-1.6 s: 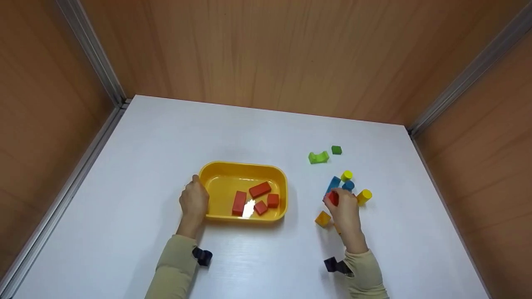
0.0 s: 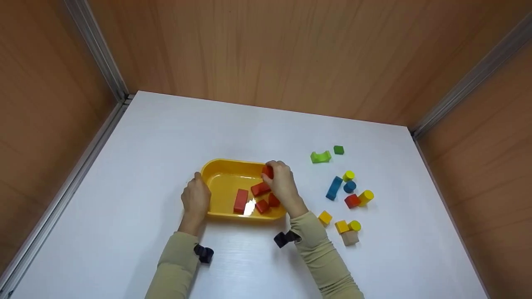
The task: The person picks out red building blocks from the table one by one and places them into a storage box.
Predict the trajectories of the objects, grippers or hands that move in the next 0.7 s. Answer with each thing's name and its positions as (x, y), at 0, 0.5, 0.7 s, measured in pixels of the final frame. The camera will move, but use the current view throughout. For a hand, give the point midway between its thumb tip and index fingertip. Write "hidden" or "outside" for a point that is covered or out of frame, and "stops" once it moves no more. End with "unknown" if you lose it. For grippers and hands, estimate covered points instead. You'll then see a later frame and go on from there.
red cube block: (268, 171) (253, 172) (249, 173)
right hand: (260, 171) (247, 173) (244, 175)

